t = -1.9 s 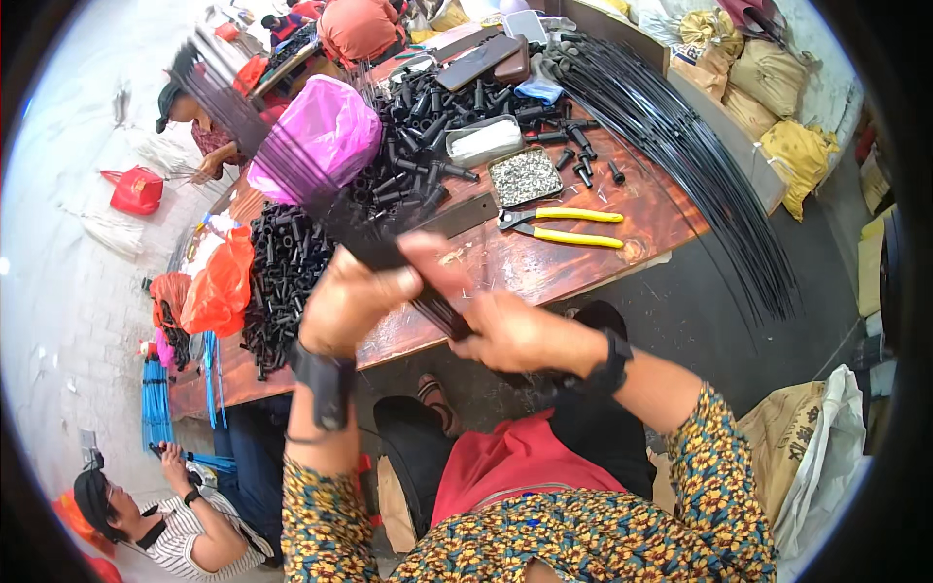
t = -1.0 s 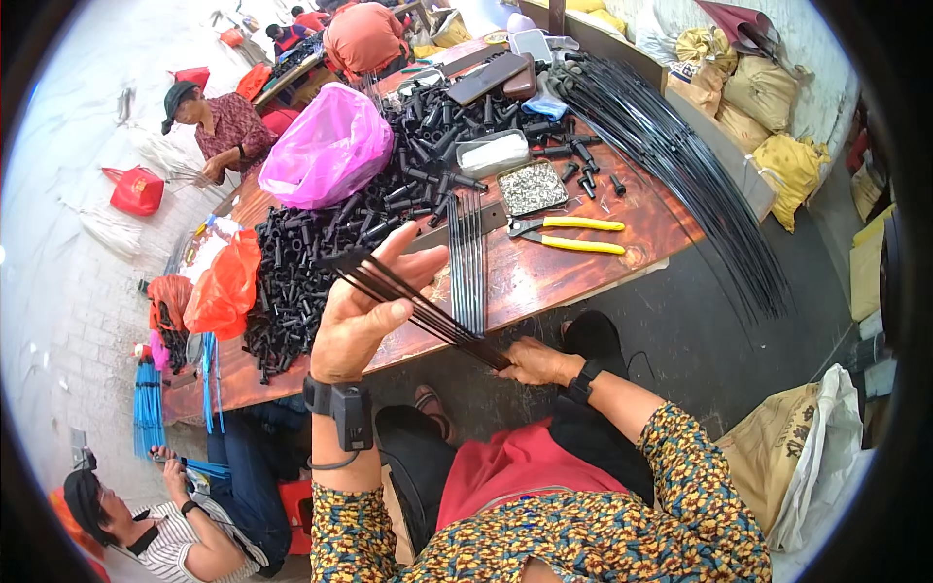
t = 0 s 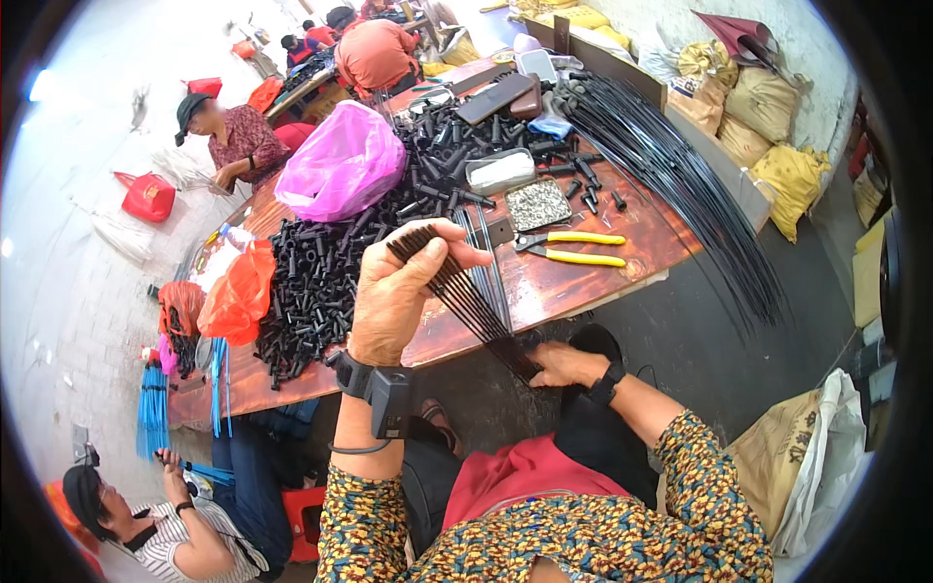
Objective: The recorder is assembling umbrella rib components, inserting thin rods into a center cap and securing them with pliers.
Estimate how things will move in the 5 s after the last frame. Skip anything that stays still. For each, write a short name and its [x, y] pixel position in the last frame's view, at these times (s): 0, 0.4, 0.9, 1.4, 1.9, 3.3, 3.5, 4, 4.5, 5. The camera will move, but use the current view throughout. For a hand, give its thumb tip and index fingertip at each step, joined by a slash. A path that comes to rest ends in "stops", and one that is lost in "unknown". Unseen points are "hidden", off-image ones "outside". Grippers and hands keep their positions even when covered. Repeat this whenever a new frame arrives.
bundle of black umbrella ribs: [466, 302] [465, 308] [461, 305] [461, 308] [462, 310] [453, 301] [454, 297] [436, 285] [446, 296] [451, 305]
thin silver wire: hidden hidden hidden hidden hidden hidden hidden hidden [474, 190] [425, 227]
left hand: [436, 241]/[457, 232] [433, 272]/[449, 264] [434, 259]/[454, 248] [451, 250]/[473, 235] [455, 246]/[472, 241] [443, 253]/[462, 236] [434, 259]/[451, 247] [414, 275]/[430, 258] [419, 244]/[439, 233] [427, 247]/[446, 237]
right hand: [532, 381]/[532, 364] [494, 270]/[507, 270] [487, 230]/[493, 230] [465, 237]/[439, 225] [460, 234]/[437, 229] [483, 193]/[439, 158] [526, 159]/[521, 159] [513, 158]/[504, 155] [500, 182]/[491, 184] [502, 237]/[454, 230]

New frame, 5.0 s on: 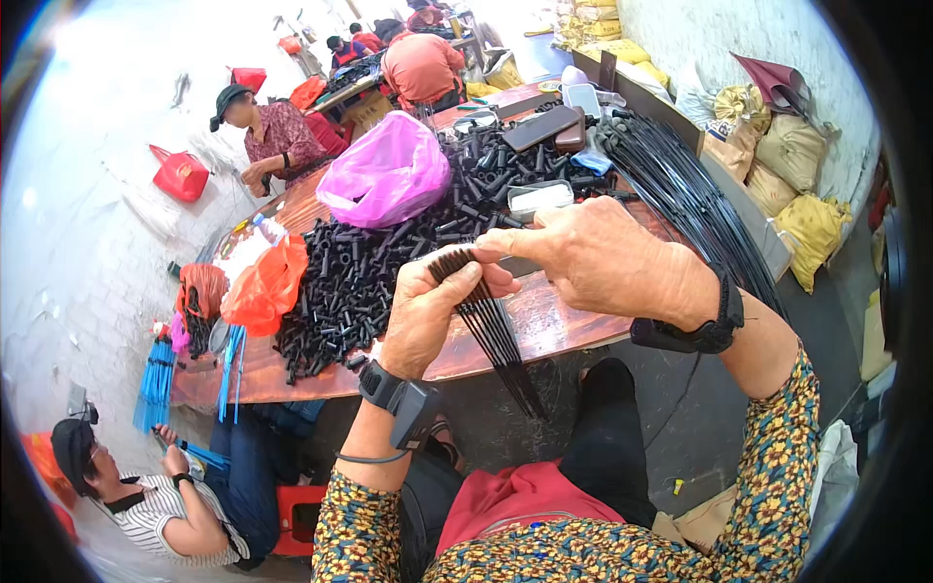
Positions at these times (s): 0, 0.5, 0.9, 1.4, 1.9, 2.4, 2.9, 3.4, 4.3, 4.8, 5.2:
bundle of black umbrella ribs: [488, 324] [489, 324] [487, 323] [490, 325] [492, 326] [499, 328] [497, 324] [499, 325] [494, 317] [495, 319] [478, 360]
thin silver wire: [475, 246] [473, 248] [472, 244] [476, 242] [488, 239] [489, 239] [489, 237] [490, 237] [489, 241] [477, 268] [472, 361]
left hand: [474, 265]/[492, 258] [474, 264]/[494, 254] [472, 260]/[492, 256] [479, 261]/[496, 250] [490, 263]/[508, 250] [503, 267]/[516, 244] [495, 263]/[512, 245] [492, 260]/[512, 242] [488, 257]/[505, 252] [479, 296]/[496, 241] [511, 316]/[505, 278]
right hand: [546, 265]/[503, 252] [542, 256]/[497, 249] [544, 250]/[493, 246] [539, 242]/[489, 242] [532, 223]/[505, 228] [542, 227]/[500, 234] [526, 229]/[502, 237] [531, 218]/[511, 227] [536, 285]/[533, 259] [493, 362]/[496, 346] [498, 373]/[493, 366]

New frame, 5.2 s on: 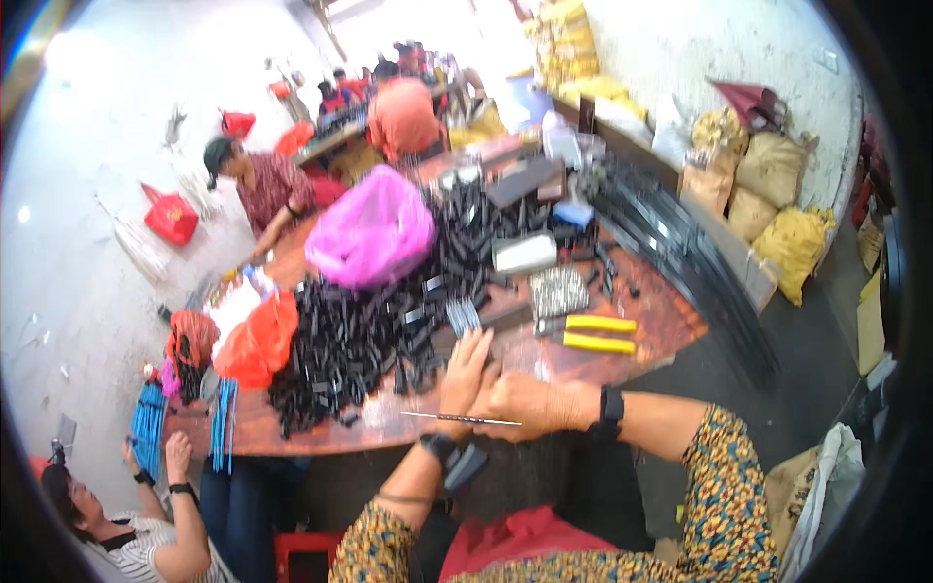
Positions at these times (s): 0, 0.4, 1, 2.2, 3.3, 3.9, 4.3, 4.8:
bundle of black umbrella ribs: [466, 417] [480, 494] [481, 506] [498, 499] [494, 469] [510, 462] [517, 457] [517, 453]
thin silver wire: [461, 418] [475, 553] [465, 573] [485, 573] [461, 535] [489, 520] [521, 505] [519, 494]
left hand: [498, 370]/[490, 334] [507, 372]/[500, 340] [505, 366]/[496, 337] [511, 373]/[494, 334] [514, 380]/[496, 338] [516, 377]/[497, 337] stops
right hand: [486, 428]/[481, 422] [494, 461]/[495, 452] [495, 474]/[494, 461] [530, 473]/[499, 443] [533, 236]/[529, 237] [514, 295]/[507, 294] [478, 296]/[482, 291] [473, 300]/[477, 297]

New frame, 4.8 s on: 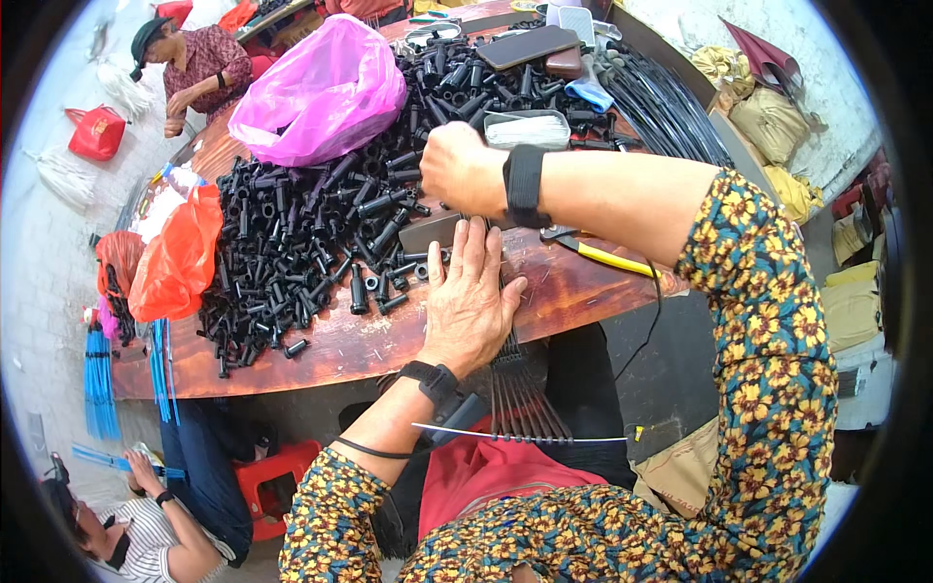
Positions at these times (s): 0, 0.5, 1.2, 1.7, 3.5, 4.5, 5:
bundle of black umbrella ribs: [515, 386] [498, 395] [474, 407] hidden [468, 402] [470, 396] [481, 403]
thin silver wire: [519, 439] [487, 454] [437, 475] hidden [433, 455] [435, 448] [458, 472]
thin silver wire: [479, 176] [479, 178] [481, 183] [478, 180] [465, 182] [449, 186] [452, 190]
right hand: [459, 183]/[463, 179] [519, 168]/[496, 171] [517, 193]/[491, 184] [517, 192]/[487, 185] [508, 175]/[485, 179] [477, 160]/[465, 156] [544, 116]/[535, 110]

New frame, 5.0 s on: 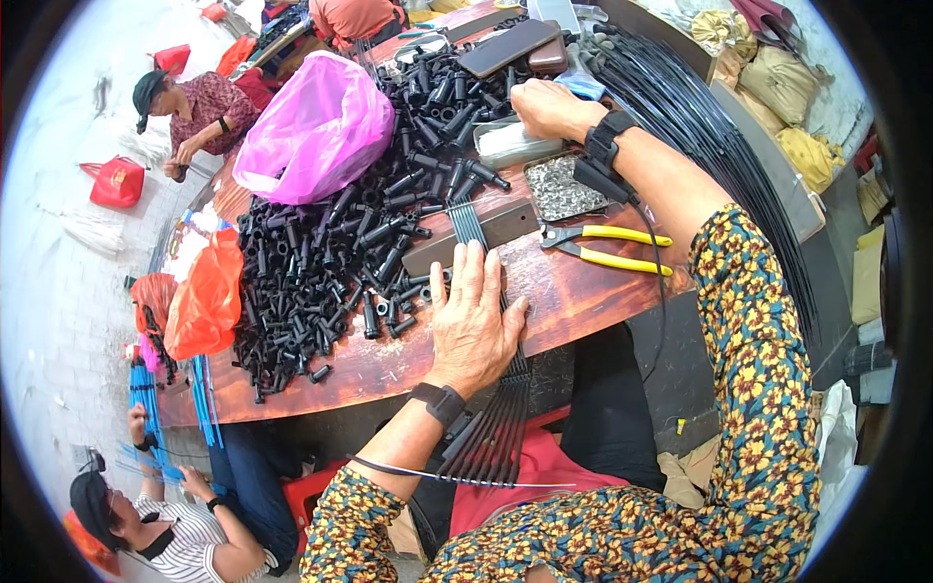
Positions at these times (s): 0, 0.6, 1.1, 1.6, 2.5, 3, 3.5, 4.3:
thin silver wire: hidden hidden [490, 196] [478, 198] [472, 197] stops
right hand: [535, 117]/[527, 112] [533, 120]/[526, 114] [526, 194]/[500, 192] [530, 200]/[485, 195] [525, 191]/[480, 191] [521, 185]/[475, 190] [524, 185]/[475, 194] [515, 183]/[472, 194]

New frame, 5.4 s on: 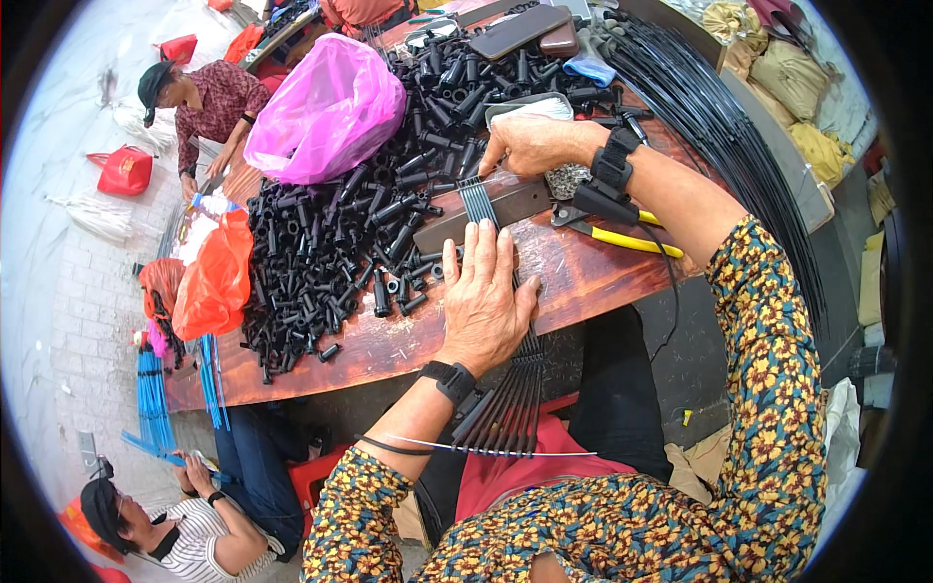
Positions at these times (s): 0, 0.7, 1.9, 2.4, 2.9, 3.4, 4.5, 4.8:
bundle of black umbrella ribs: hidden [496, 403] [505, 368] [409, 203] [505, 402] [342, 414] hidden hidden
set of shiny dark metal ribs: [480, 213] [480, 213] [480, 213] [519, 315] [542, 426] [473, 438] hidden hidden
thin silver wire: hidden [467, 458] [484, 375] [327, 119] hidden hidden hidden hidden
thin silver wire: [459, 188] [459, 188] [459, 188] [499, 299] [540, 431] [488, 434] hidden hidden
thin silver wire: [471, 178] [465, 179] [457, 180] [504, 298] [549, 434] [498, 436] hidden hidden
bundle of dark metal ribs: hidden hidden hidden hidden hidden hidden [510, 347] [505, 423]
right hand: [517, 164]/[481, 170] [517, 171]/[487, 175] [533, 397]/[500, 359] [474, 350]/[481, 297] [322, 412]/[380, 326] [471, 336]/[487, 336] [503, 325]/[505, 303] [465, 390]/[473, 354]

